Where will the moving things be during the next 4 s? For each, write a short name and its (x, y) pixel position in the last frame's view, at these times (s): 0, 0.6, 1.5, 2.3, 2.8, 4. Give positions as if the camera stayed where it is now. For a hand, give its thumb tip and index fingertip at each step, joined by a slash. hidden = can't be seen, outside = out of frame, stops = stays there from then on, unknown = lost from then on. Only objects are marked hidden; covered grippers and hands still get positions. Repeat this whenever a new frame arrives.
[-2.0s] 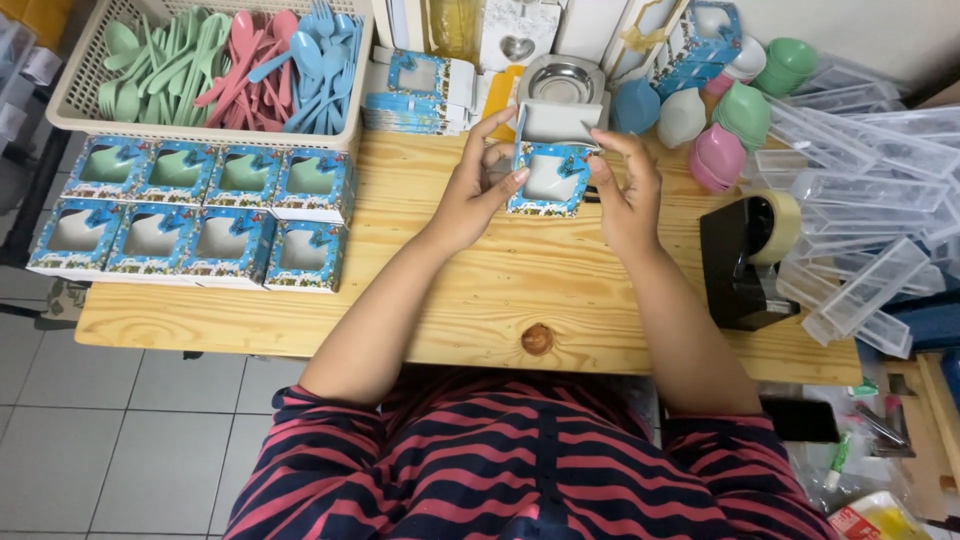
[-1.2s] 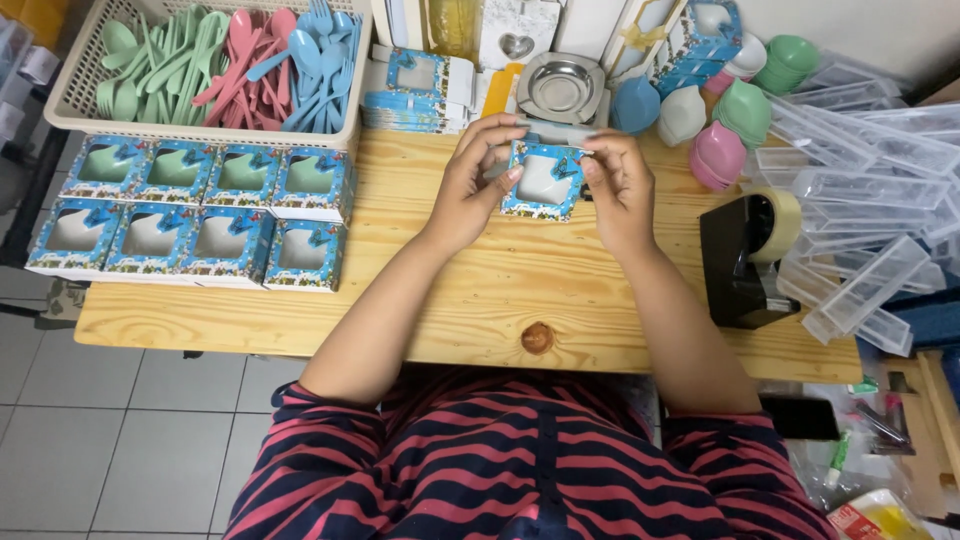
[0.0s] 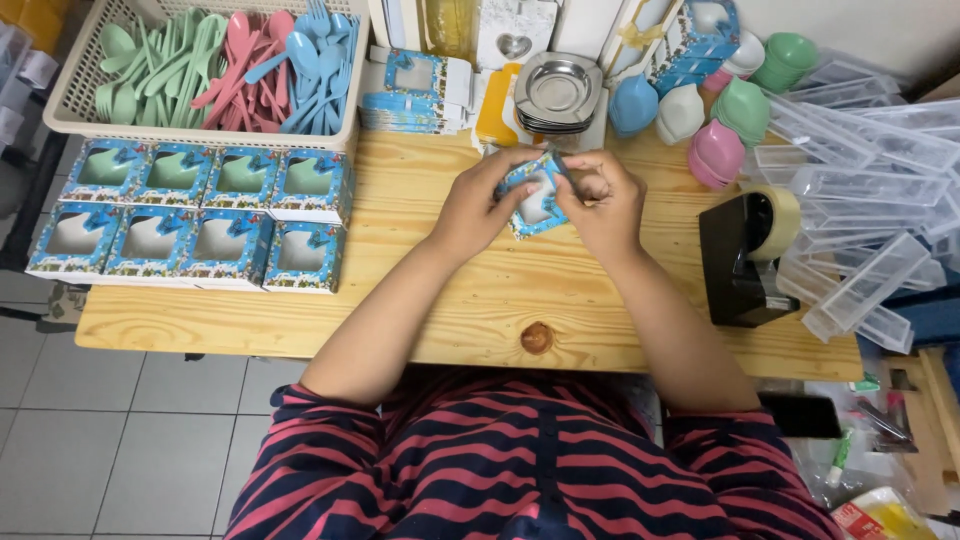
blue patterned window box: (535, 195) (544, 187) (541, 188) (533, 184) (530, 186) (285, 275)
left hand: (536, 188)/(545, 151) (558, 221)/(555, 147) (553, 223)/(549, 147) (548, 219)/(540, 141) (548, 218)/(542, 148) (333, 286)/(266, 277)
right hand: (563, 179)/(569, 162) (580, 163)/(577, 141) (576, 164)/(569, 142) (552, 201)/(557, 130) (555, 190)/(552, 138) (589, 183)/(566, 154)

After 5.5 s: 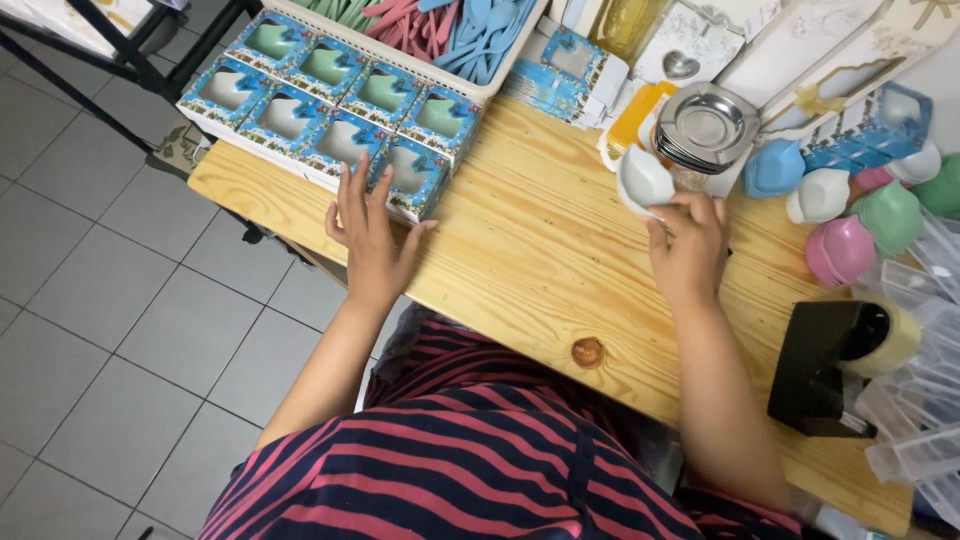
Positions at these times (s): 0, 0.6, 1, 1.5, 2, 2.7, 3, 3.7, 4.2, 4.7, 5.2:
white leaf-shaped dish: (645, 180) (895, 199) outside stops
blue leaf-shaped dish: (775, 166) (775, 166) (775, 166) (798, 169) (677, 187) (657, 206) (668, 212) (673, 163) (671, 179) (688, 186) (694, 190)
blue leaf-shaped dish: hidden hidden hidden hidden (707, 197) (675, 221) (670, 187) stops
black thread snips: (725, 239) (725, 239) (725, 239) (725, 239) (725, 239) (725, 239) (720, 238) (708, 237) (742, 204) (720, 215) (720, 222)
left hand: (433, 220)/(392, 170) (426, 226)/(385, 204) (437, 209)/(403, 189) (476, 290)/(446, 286) (699, 213)/(697, 151) (661, 246)/(677, 179) (676, 217)/(663, 211) (669, 202)/(670, 198) (655, 198)/(659, 188) (674, 217)/(688, 220) (677, 221)/(687, 227)
right hand: (649, 217)/(652, 213) (822, 226)/(810, 231) (847, 242)/(844, 235) (768, 209)/(775, 204) (690, 230)/(684, 217) (672, 238)/(677, 230) (704, 221)/(706, 206) (699, 247)/(708, 228) (741, 214)/(752, 189) (722, 233)/(724, 199) (725, 243)/(723, 206)

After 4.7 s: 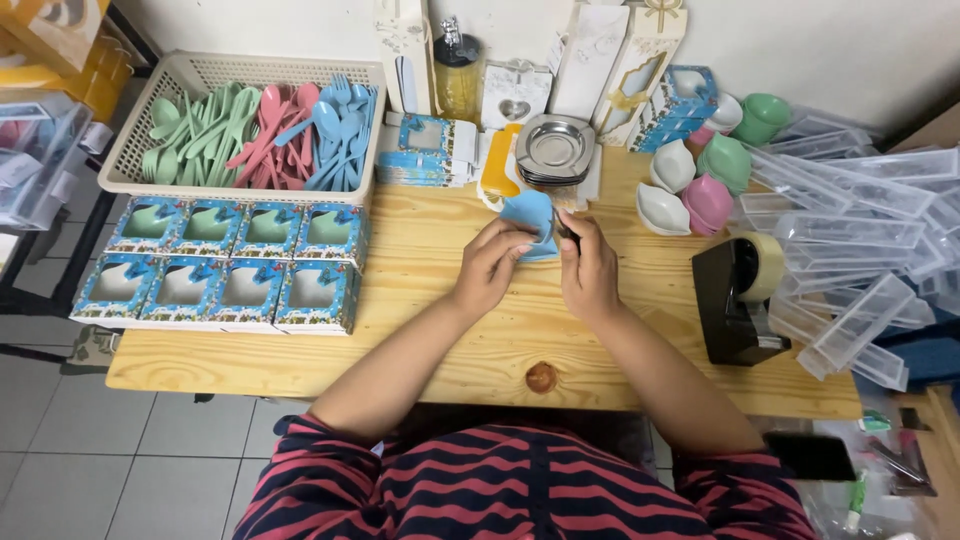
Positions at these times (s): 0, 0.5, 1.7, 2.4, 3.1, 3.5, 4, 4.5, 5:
blue leaf-shaped dish: (528, 214) (532, 216) (541, 226) (532, 234) (541, 229) (541, 225) (544, 229) (548, 230) (555, 239)
black thread snips: (562, 226) (563, 234) (577, 220) (555, 245) (563, 233) (565, 227) (570, 235) (576, 236) hidden
left hand: (527, 243)/(539, 241) (529, 246)/(540, 247) (537, 253)/(547, 258) (545, 258)/(540, 241) (553, 263)/(556, 254) (550, 259)/(552, 251) (551, 267)/(554, 259) (551, 269)/(554, 263) (554, 281)/(559, 274)
right hand: (571, 239)/(562, 212) (576, 246)/(564, 217) (588, 217)/(572, 198) (556, 256)/(545, 210) (571, 247)/(560, 216) (578, 234)/(562, 208) (576, 241)/(561, 216) (586, 244)/(569, 216) (613, 211)/(598, 186)

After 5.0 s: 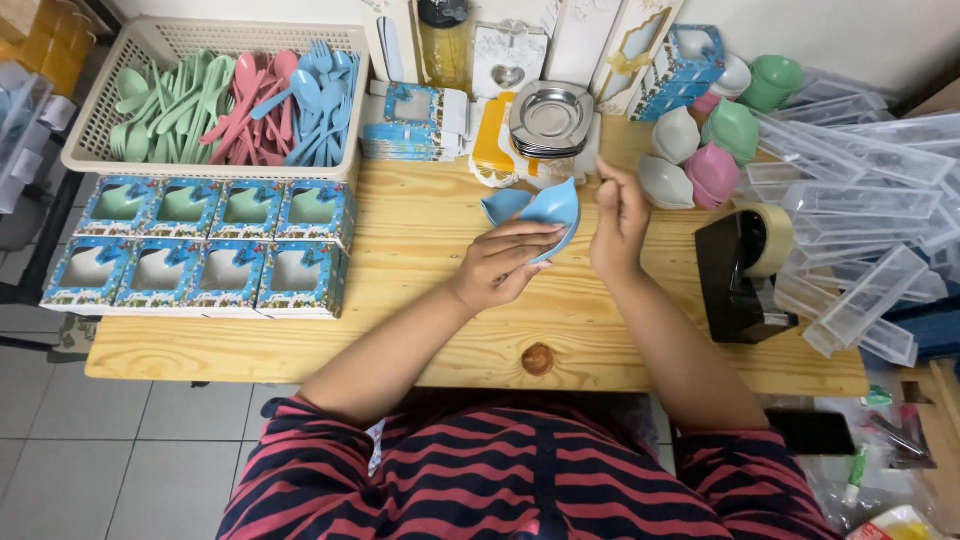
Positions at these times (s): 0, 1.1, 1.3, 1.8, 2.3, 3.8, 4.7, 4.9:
blue leaf-shaped dish: (552, 214) (548, 218) (546, 219) (550, 225) (533, 224) (520, 220) stops
black thread snips: hidden (639, 180) (648, 182) (615, 203) (590, 220) (535, 227) stops
left hand: (551, 259)/(556, 251) (542, 251)/(530, 255) (538, 250)/(517, 259) (547, 247)/(520, 256) (530, 231)/(534, 223) (517, 225)/(523, 223) stops
right hand: (613, 183)/(598, 158) (618, 175)/(601, 171) (615, 172)/(615, 190) (584, 194)/(577, 198) (567, 204)/(556, 200) (543, 236)/(532, 213) (546, 233)/(533, 211) (550, 227)/(536, 205)

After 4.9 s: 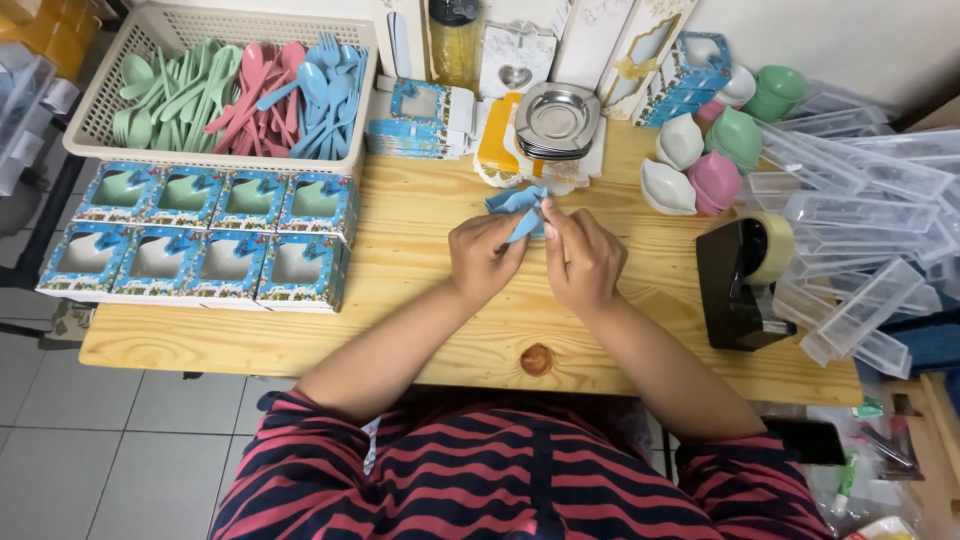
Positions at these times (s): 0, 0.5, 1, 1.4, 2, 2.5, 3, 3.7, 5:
blue leaf-shaped dish: (526, 220) (531, 219) (528, 229) (535, 229) (540, 230) (541, 233) (535, 222) (540, 245) (532, 246)
black thread snips: (543, 222) (581, 227) (543, 226) (548, 217) (581, 229) (591, 226) (592, 213) (574, 218) (558, 227)
left hand: (524, 224)/(531, 221) (523, 224)/(535, 221) (524, 222)/(542, 224) (526, 226)/(546, 226) (525, 231)/(548, 231) (528, 230)/(551, 233) (545, 237)/(540, 193) (558, 272)/(552, 193) (540, 272)/(550, 218)
right hand: (556, 227)/(542, 205) (563, 229)/(576, 197) (554, 239)/(538, 203) (560, 223)/(546, 197) (550, 223)/(557, 205) (547, 231)/(564, 209) (565, 210)/(567, 201) (580, 231)/(563, 192) (574, 238)/(544, 208)

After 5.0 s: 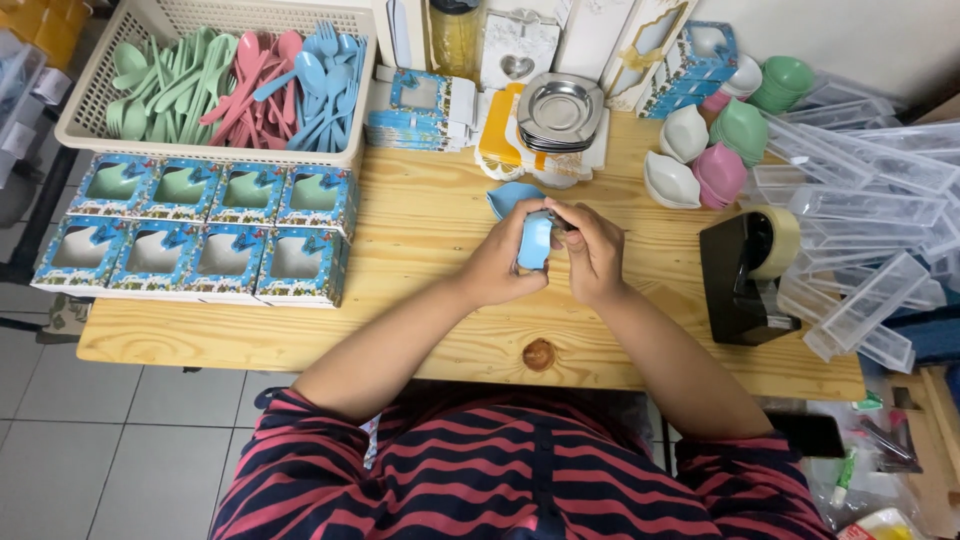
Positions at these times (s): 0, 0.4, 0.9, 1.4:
blue leaf-shaped dish: (534, 240) (480, 195) (499, 197) (542, 243)
black thread snips: (561, 222) (568, 193) (532, 197) hidden
left hand: (542, 267)/(552, 212) (506, 211)/(474, 160) (484, 192)/(489, 145) (535, 253)/(555, 213)
right hand: (577, 233)/(546, 202) (562, 202)/(575, 181) (534, 210)/(527, 201) (560, 213)/(553, 205)

